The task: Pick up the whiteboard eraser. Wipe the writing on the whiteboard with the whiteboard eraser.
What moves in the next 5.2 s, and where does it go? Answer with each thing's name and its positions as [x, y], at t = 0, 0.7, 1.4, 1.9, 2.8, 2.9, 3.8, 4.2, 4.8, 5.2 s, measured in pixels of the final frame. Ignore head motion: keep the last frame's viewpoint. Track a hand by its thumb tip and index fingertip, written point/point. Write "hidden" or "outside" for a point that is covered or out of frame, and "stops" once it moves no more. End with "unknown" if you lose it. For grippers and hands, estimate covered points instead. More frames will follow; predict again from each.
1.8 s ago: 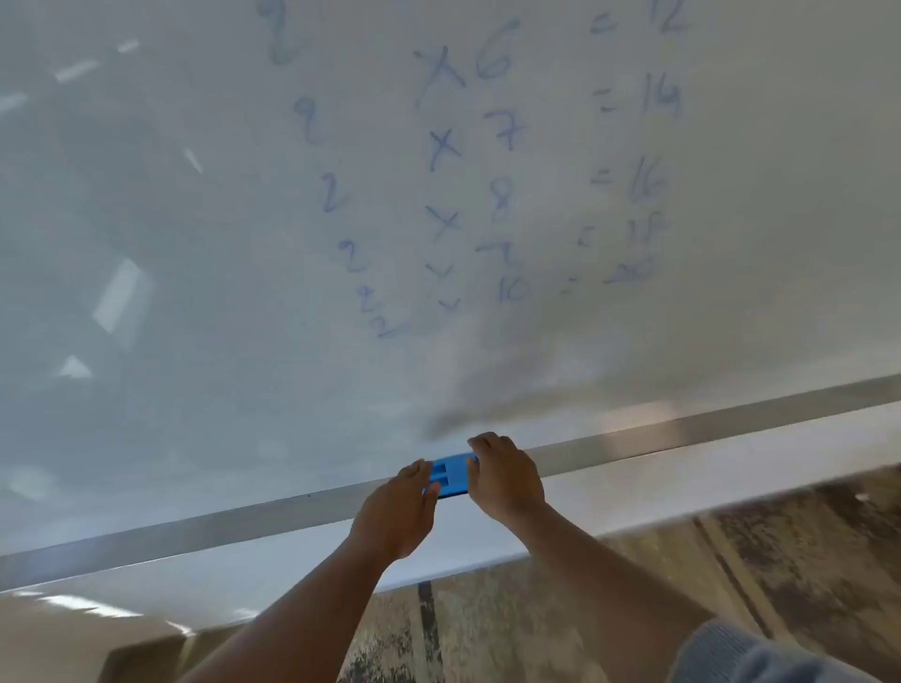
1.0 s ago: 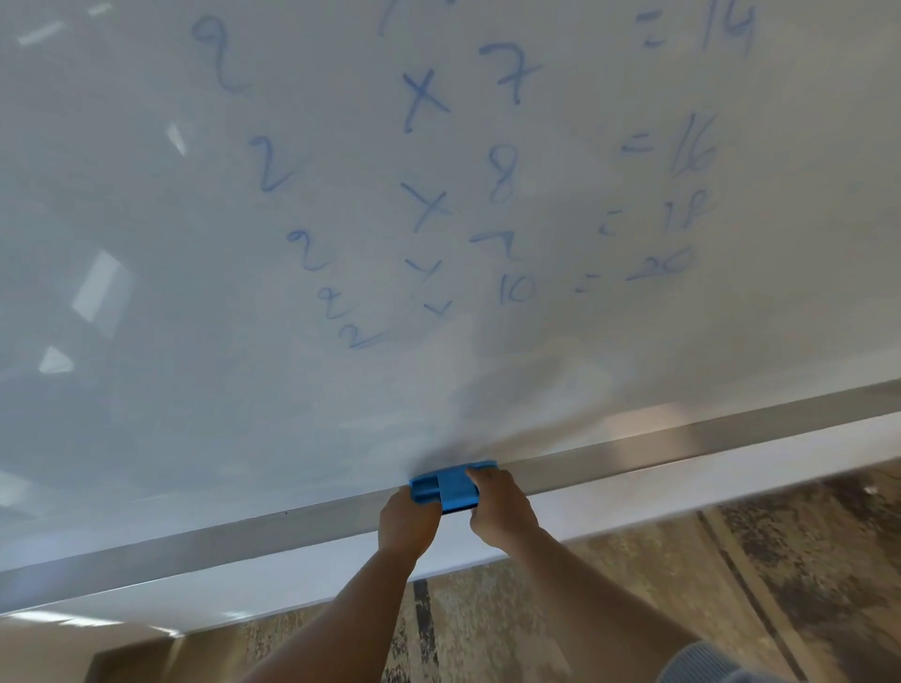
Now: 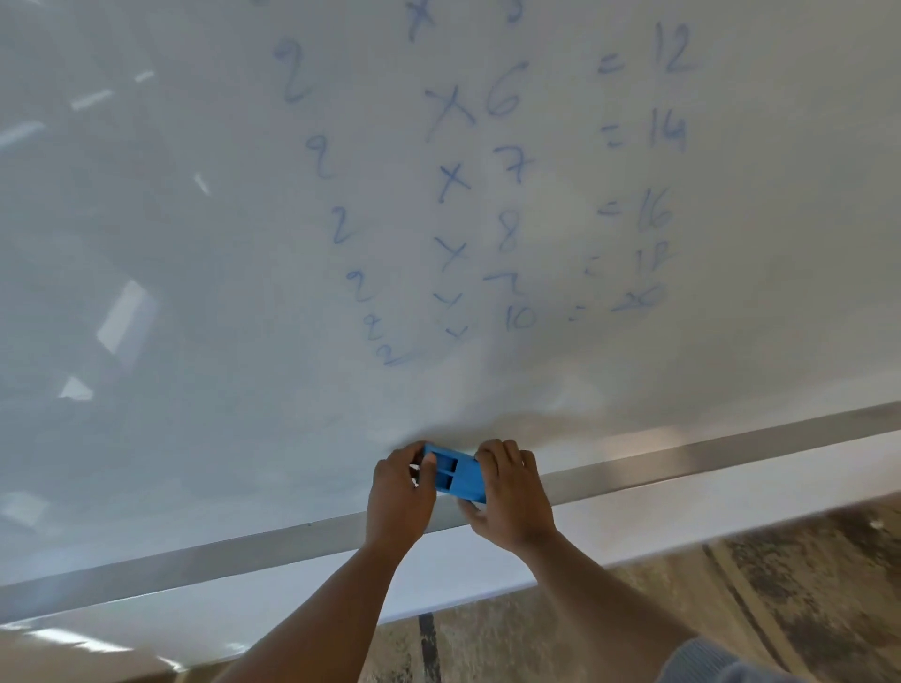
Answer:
blue whiteboard eraser: [466, 476] [434, 342] outside outside outside outside outside outside outside outside
left hand: [425, 454]/[431, 448] [361, 225]/[371, 196] outside outside outside outside outside outside outside outside
right hand: [459, 502]/[476, 462] [400, 353]/[444, 292] outside outside unknown

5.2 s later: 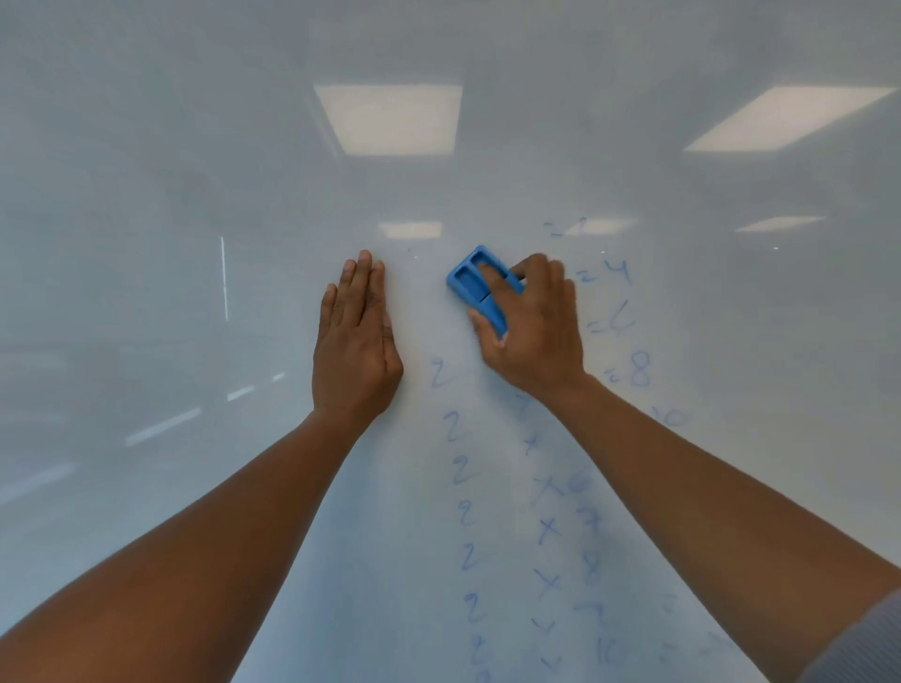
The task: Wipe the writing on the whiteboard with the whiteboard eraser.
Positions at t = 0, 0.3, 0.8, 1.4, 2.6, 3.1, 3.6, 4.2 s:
blue whiteboard eraser: [498, 300] [465, 365] [470, 388] [477, 379] [592, 249] [605, 275] [612, 302] [542, 293]
left hand: [377, 315]/[369, 264] [377, 317]/[368, 264] [375, 317]/[369, 263] [377, 316]/[368, 264] [439, 287]/[428, 237] stops
right hand: [476, 314]/[491, 267] [454, 389]/[446, 336] [460, 414]/[449, 360] [469, 397]/[454, 348] [566, 251]/[598, 221] [582, 280]/[611, 246] [590, 303]/[624, 275] [521, 301]/[542, 262]

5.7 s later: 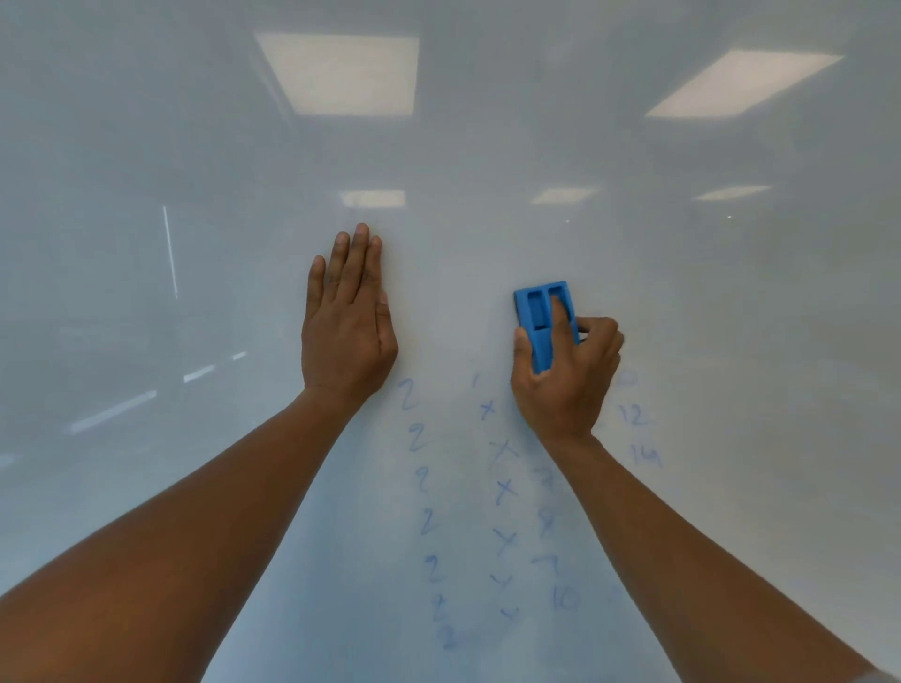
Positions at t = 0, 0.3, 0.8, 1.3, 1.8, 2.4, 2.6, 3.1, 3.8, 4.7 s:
blue whiteboard eraser: [549, 334] [554, 329] [494, 353] [454, 355] [449, 371] [446, 418] [443, 473] [487, 397] [541, 404] [630, 387]
left hand: [371, 291]/[365, 235] [370, 295]/[365, 239] [365, 298]/[363, 244] [362, 308]/[360, 254] [361, 310]/[360, 256] [361, 310]/[359, 256] [361, 310]/[359, 258] [382, 329]/[370, 277] [433, 344]/[428, 291] [435, 345]/[428, 292]
right hand: [523, 332]/[559, 301] [529, 327]/[565, 300] [472, 360]/[495, 317] [437, 366]/[452, 320] [440, 393]/[437, 341] [442, 436]/[417, 391] [438, 493]/[410, 453] [476, 414]/[480, 363] [523, 416]/[537, 373] [604, 388]/[636, 362]

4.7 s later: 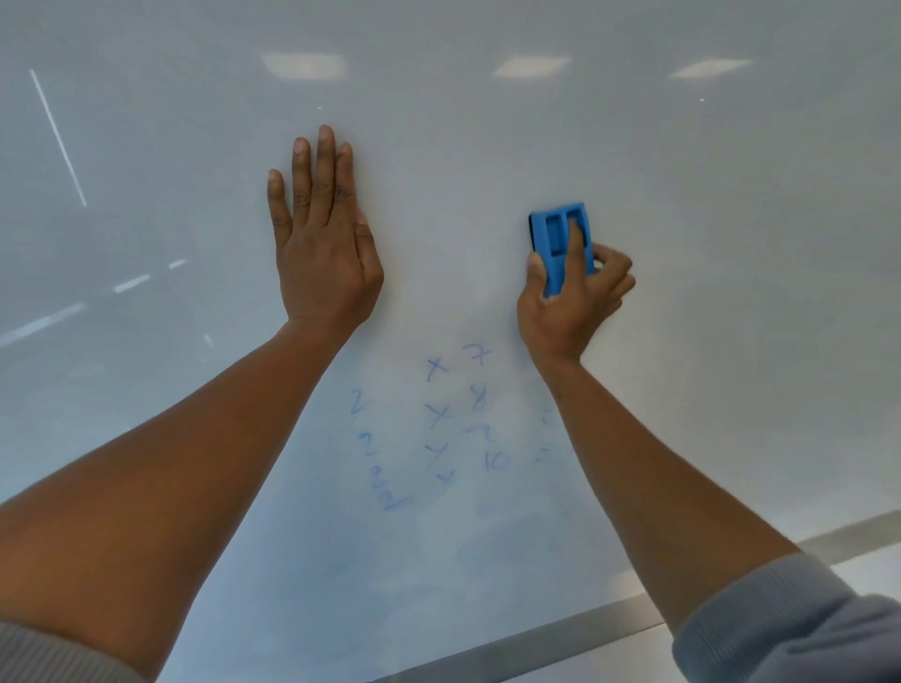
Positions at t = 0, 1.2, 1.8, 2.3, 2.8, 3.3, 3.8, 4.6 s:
blue whiteboard eraser: [563, 256] [599, 289] [456, 340] [395, 424] [388, 440] [390, 394] [399, 382] [480, 417]
left hand: [345, 208]/[330, 141] [341, 213]/[328, 146] [346, 221]/[328, 152] [320, 263]/[313, 200] [313, 280]/[308, 220] [314, 287]/[305, 225] [312, 292]/[306, 231] [392, 300]/[376, 248]
right hand: [537, 258]/[571, 229] [572, 285]/[608, 270] [434, 347]/[459, 312] [389, 438]/[373, 400] [384, 450]/[367, 412] [385, 409]/[372, 369] [394, 403]/[379, 361] [479, 428]/[460, 396]

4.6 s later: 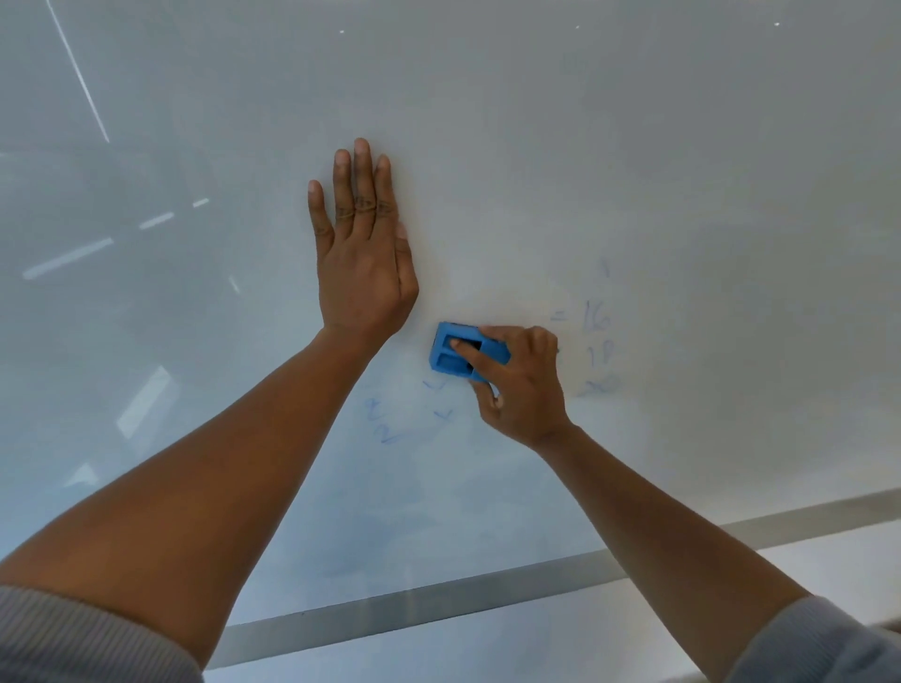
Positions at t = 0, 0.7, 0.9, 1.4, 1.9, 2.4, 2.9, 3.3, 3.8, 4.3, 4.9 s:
blue whiteboard eraser: [481, 355] [600, 271] [623, 239] [614, 338] [411, 394] [424, 371] [423, 398] [406, 427] [410, 433] [471, 377] [433, 424]
left hand: [389, 220]/[370, 157] [437, 238]/[428, 177] [436, 237]/[428, 177] [437, 238]/[428, 177] [402, 238]/[398, 175] [391, 244]/[388, 183] [389, 244]/[386, 184] [387, 243]/[387, 184] [385, 244]/[387, 188] [381, 249]/[382, 195] [375, 253]/[380, 197]
right hand: [480, 367]/[461, 331] [573, 270]/[612, 246] [594, 243]/[636, 217] [585, 336]/[620, 318] [393, 405]/[403, 370] [413, 389]/[412, 350] [415, 413]/[386, 387] [409, 445]/[370, 424] [411, 450]/[374, 429] [460, 394]/[456, 357] [433, 440]/[399, 422]

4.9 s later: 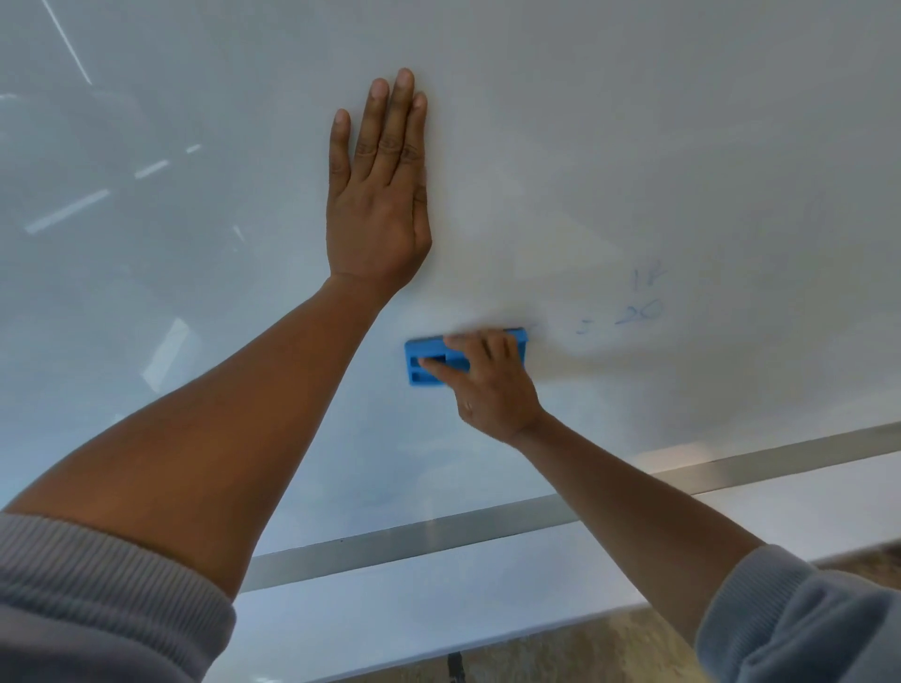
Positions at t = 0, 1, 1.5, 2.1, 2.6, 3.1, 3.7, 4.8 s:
blue whiteboard eraser: [465, 356] [522, 352] [591, 324] [688, 307] [644, 266] [649, 170] [414, 197] outside
left hand: [398, 162]/[402, 90] [510, 201]/[510, 134] [527, 197]/[528, 129] [525, 196]/[529, 128] [522, 197]/[525, 129] [452, 112]/[430, 18] [292, 42]/outside outside
right hand: [465, 372]/[429, 354] [507, 364]/[519, 335] [570, 324]/[601, 304] [656, 301]/[695, 299] [613, 272]/[652, 253] [613, 170]/[665, 144] [408, 223]/[403, 159] outside

